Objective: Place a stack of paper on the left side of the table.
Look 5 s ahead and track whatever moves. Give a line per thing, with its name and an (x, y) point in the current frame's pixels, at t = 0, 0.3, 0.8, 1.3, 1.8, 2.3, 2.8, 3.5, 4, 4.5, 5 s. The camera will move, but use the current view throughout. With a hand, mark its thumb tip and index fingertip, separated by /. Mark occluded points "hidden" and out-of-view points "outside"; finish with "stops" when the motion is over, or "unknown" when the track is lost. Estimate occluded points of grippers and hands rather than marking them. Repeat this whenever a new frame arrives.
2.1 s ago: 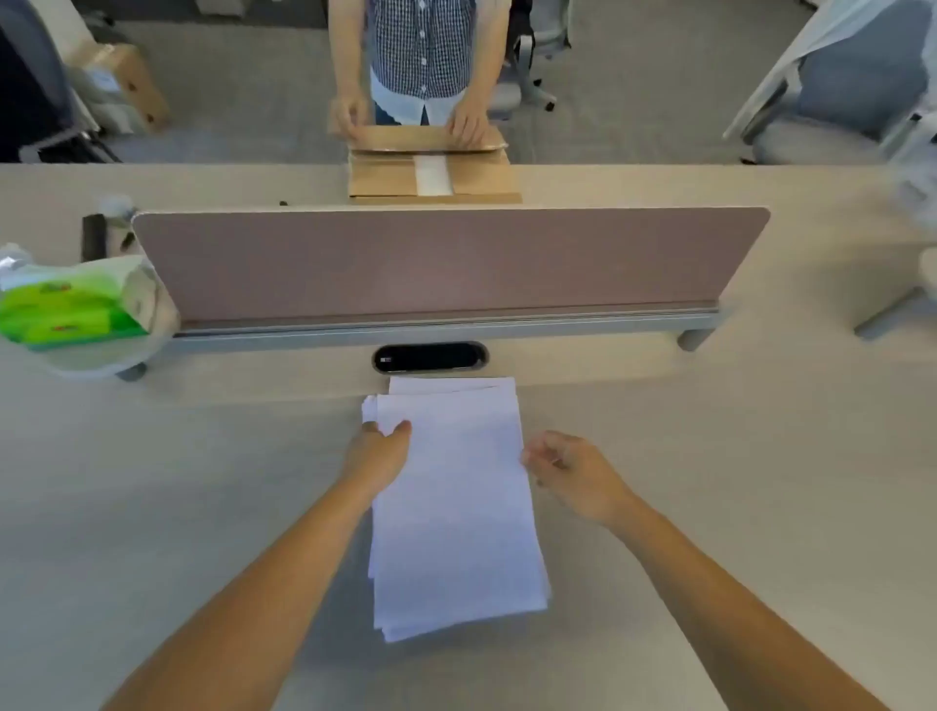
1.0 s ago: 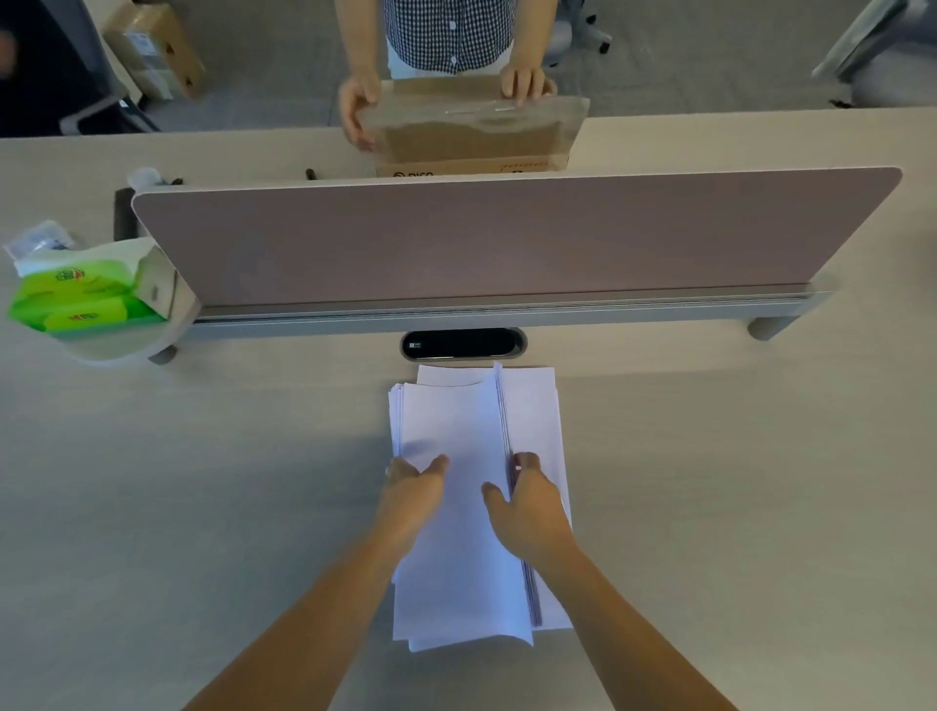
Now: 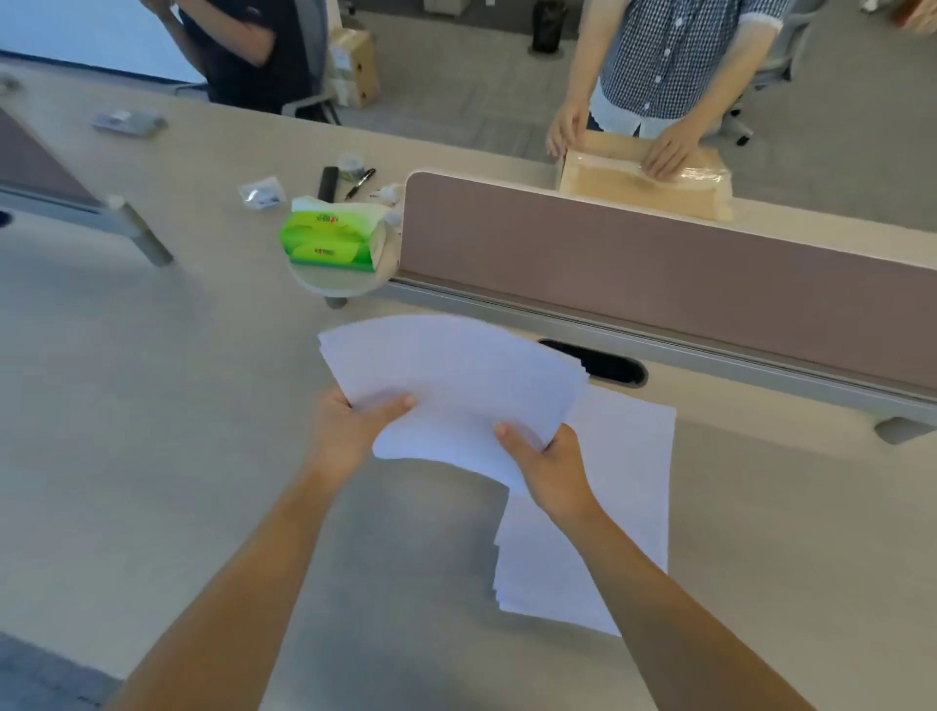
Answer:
stack of white paper: (454, 396) (434, 420) (425, 428) (418, 431) (411, 448) (439, 509) outside outside outside outside outside
left hand: (420, 401)/(411, 391) (396, 404)/(389, 389) (381, 418)/(376, 394) (373, 422)/(374, 402) (377, 425)/(353, 414) (335, 454)/(352, 477) outside outside outside outside outside
right hand: (495, 425)/(492, 409) (471, 417)/(471, 411) (456, 433)/(462, 415) (453, 421)/(457, 418) (444, 415)/(460, 429) (506, 404)/(508, 404) (380, 587)/(353, 549) outside outside outside outside

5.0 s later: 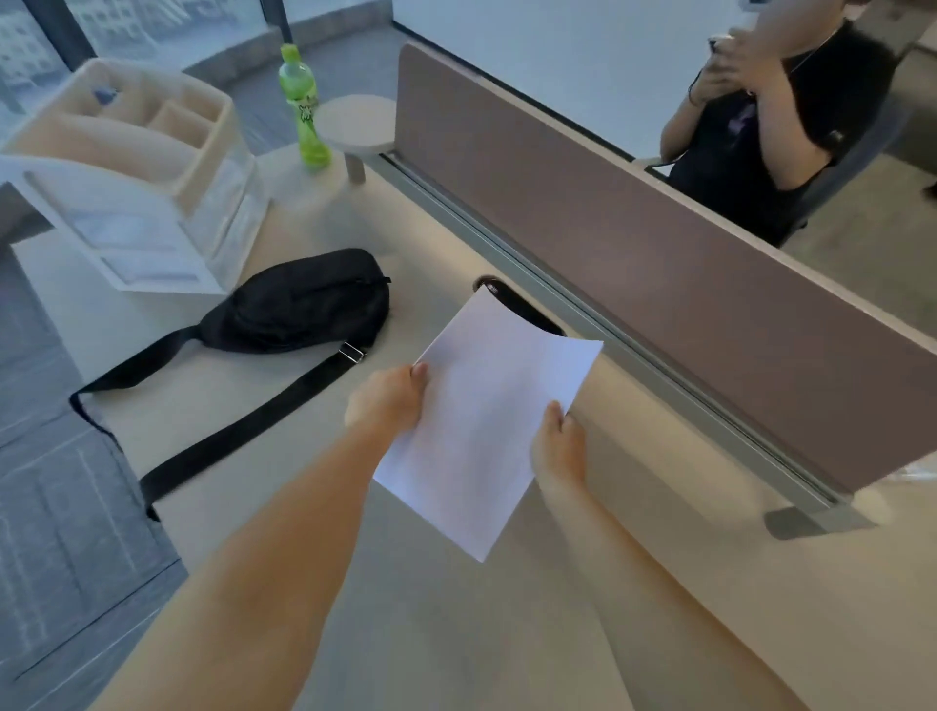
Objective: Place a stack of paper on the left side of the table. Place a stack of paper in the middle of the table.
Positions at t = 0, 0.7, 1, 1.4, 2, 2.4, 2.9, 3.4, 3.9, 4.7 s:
stack of white paper: (480, 413) (453, 393) (450, 391) (473, 379) stops
left hand: (418, 362)/(413, 392) (412, 340)/(400, 360) (416, 336)/(391, 351) (439, 355)/(411, 356) outside unknown
right hand: (555, 403)/(540, 417) (507, 401)/(488, 408) (507, 393)/(501, 421) (524, 412)/(520, 441) outside unknown

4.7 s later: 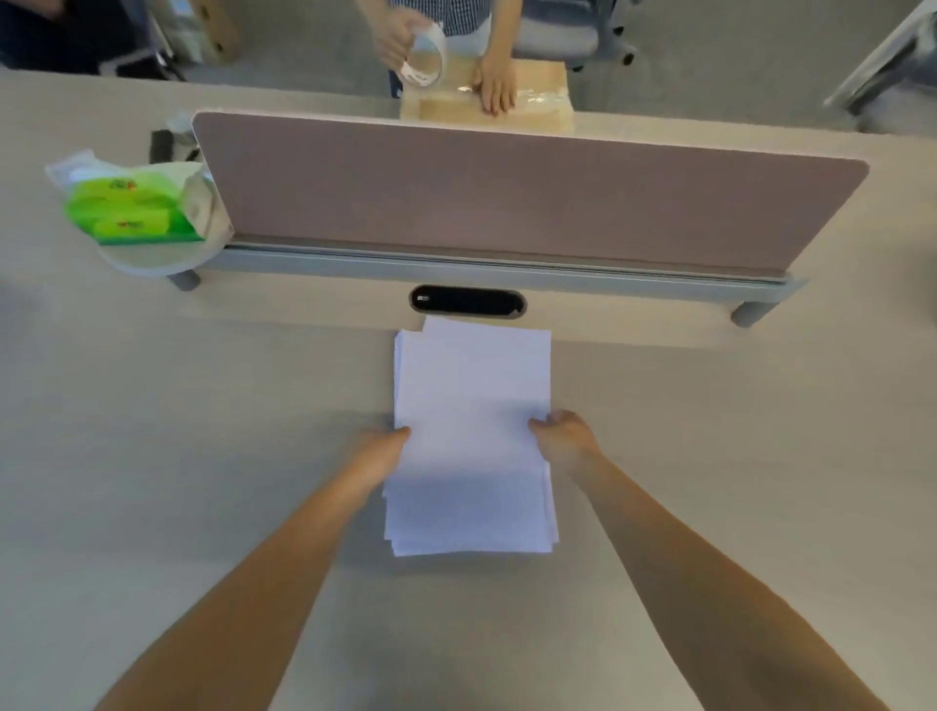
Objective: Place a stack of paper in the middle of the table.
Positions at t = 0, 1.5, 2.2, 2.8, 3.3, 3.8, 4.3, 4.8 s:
stack of white paper: (471, 440) (468, 436) (463, 434) (453, 432) (431, 408) (254, 349) (189, 449) (154, 464)
left hand: (407, 431)/(409, 447) (427, 429)/(421, 443) (435, 428)/(422, 444) (429, 431)/(414, 438) (386, 375)/(378, 401) (177, 399)/(164, 400) (92, 435)/(83, 437) (29, 460)/(46, 443)
right hand: (530, 423)/(534, 434) (514, 415)/(536, 413) (487, 425)/(527, 397) (495, 415)/(503, 411) (488, 400)/(477, 365) (298, 375)/(295, 363) (204, 428)/(226, 409) (183, 444)/(201, 419)

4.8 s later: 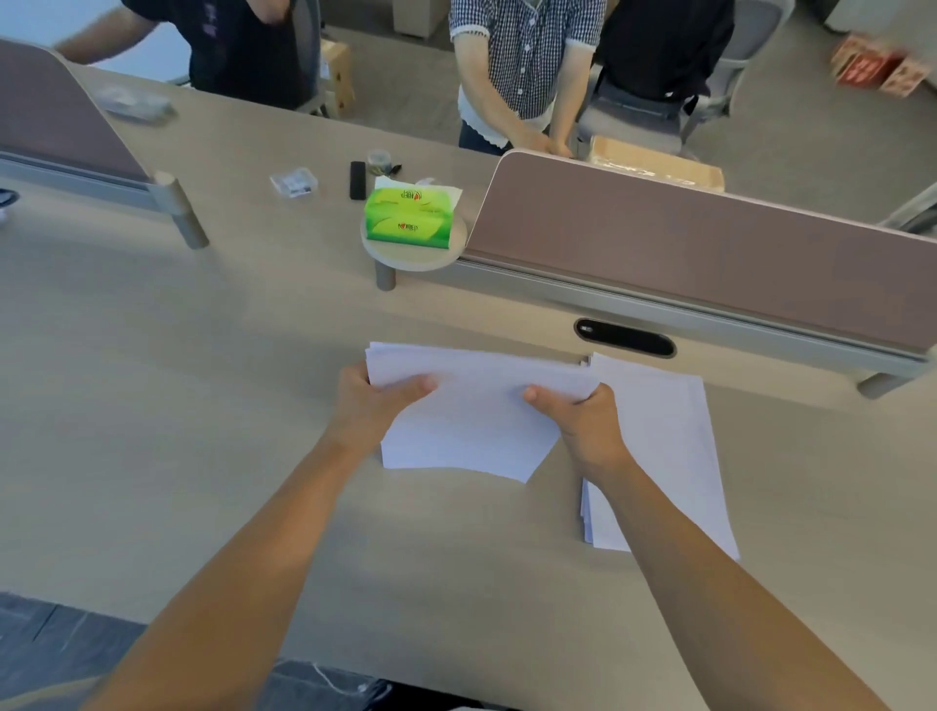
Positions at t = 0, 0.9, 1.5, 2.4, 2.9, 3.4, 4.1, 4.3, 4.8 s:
stack of white paper: (471, 410) (465, 410) (471, 419) (419, 419) (393, 406) (255, 397) (104, 328) (102, 290) (184, 317)
left hand: (437, 380)/(427, 372) (402, 368)/(402, 370) (434, 412)/(422, 381) (427, 423)/(406, 400) (366, 403)/(347, 388) outside outside outside outside
right hand: (523, 393)/(528, 377) (519, 398)/(523, 380) (535, 415)/(547, 396) (533, 395)/(538, 400) (477, 354)/(491, 358) (41, 327)/(32, 345) outside outside (55, 259)/(27, 232)

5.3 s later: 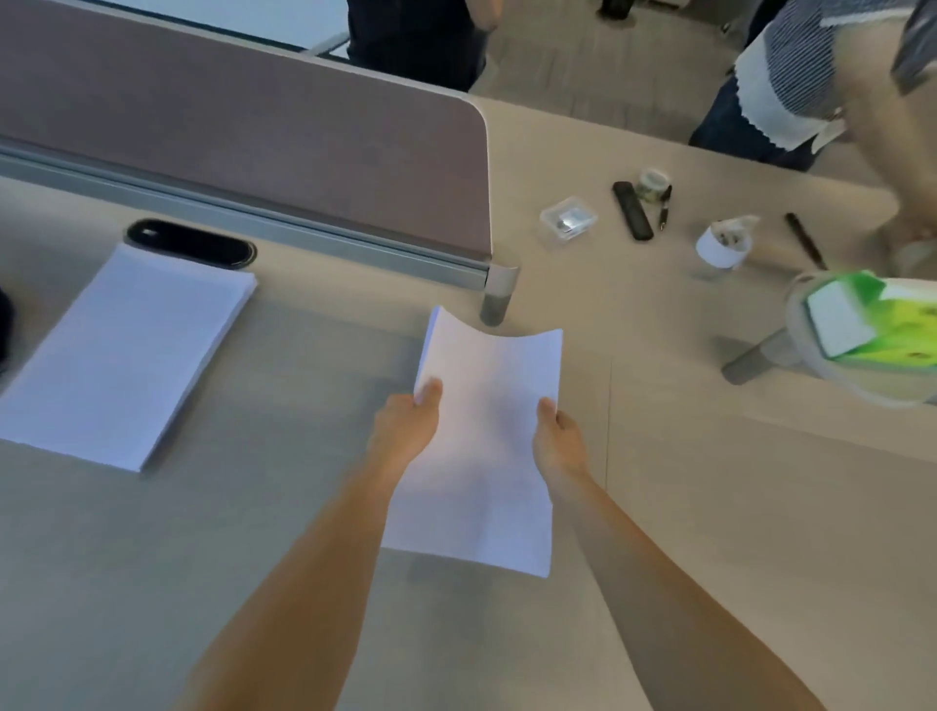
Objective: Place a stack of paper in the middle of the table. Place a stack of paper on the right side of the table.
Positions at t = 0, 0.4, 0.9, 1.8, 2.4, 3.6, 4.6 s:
stack of white paper: (480, 444) (499, 444) (506, 439) (496, 427) stops
left hand: (435, 378)/(421, 415) (452, 377)/(432, 396) (466, 375)/(433, 381) outside outside outside outside
right hand: (548, 397)/(531, 420) (563, 406)/(555, 431) (577, 411)/(580, 439) outside outside outside outside

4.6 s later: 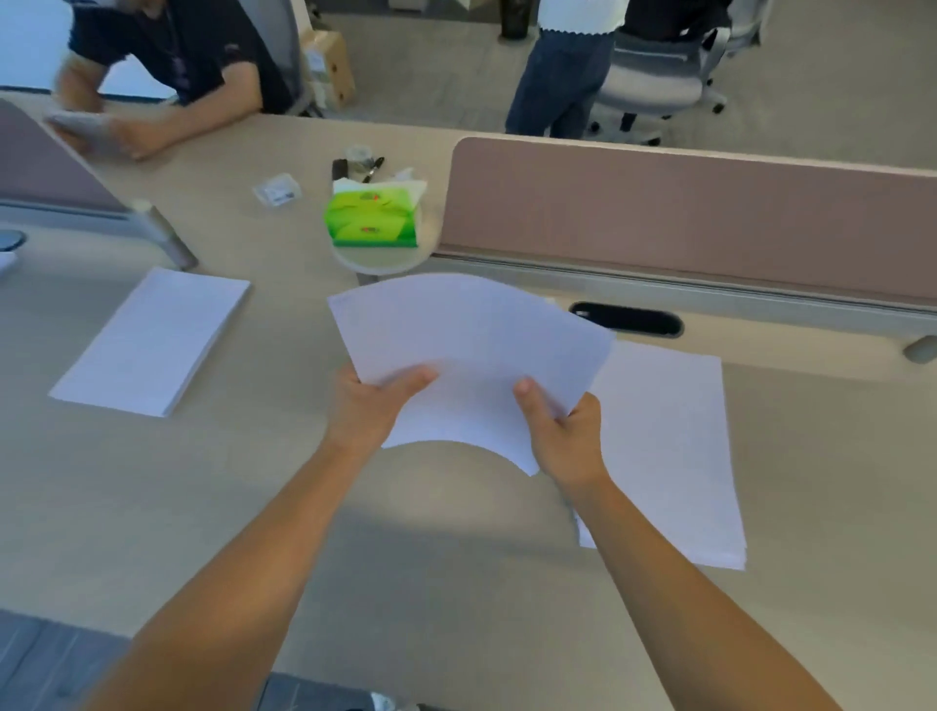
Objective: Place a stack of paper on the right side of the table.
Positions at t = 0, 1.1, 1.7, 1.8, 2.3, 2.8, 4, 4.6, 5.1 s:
stack of white paper: (155, 339) (155, 339) (155, 339) (155, 339) (155, 339) (155, 339) (155, 339) (149, 338) (98, 325)
stack of white paper: (468, 369) (375, 398) (321, 393) (313, 396) (323, 375) (321, 360) (313, 357) stops
left hand: (433, 373)/(422, 368) (336, 381)/(332, 391) (247, 347)/(241, 356) (247, 350)/(237, 368) (263, 332)/(263, 356) (268, 324)/(265, 340) (154, 322)/(129, 327) (105, 335)/(79, 361) (160, 320)/(145, 327)
right hand: (517, 386)/(517, 376) (408, 387)/(407, 405) (356, 357)/(356, 378) (347, 357)/(345, 377) (355, 342)/(360, 353) (348, 339)/(356, 348) (229, 324)/(237, 337) (164, 348)/(177, 364) (229, 323)/(228, 339)

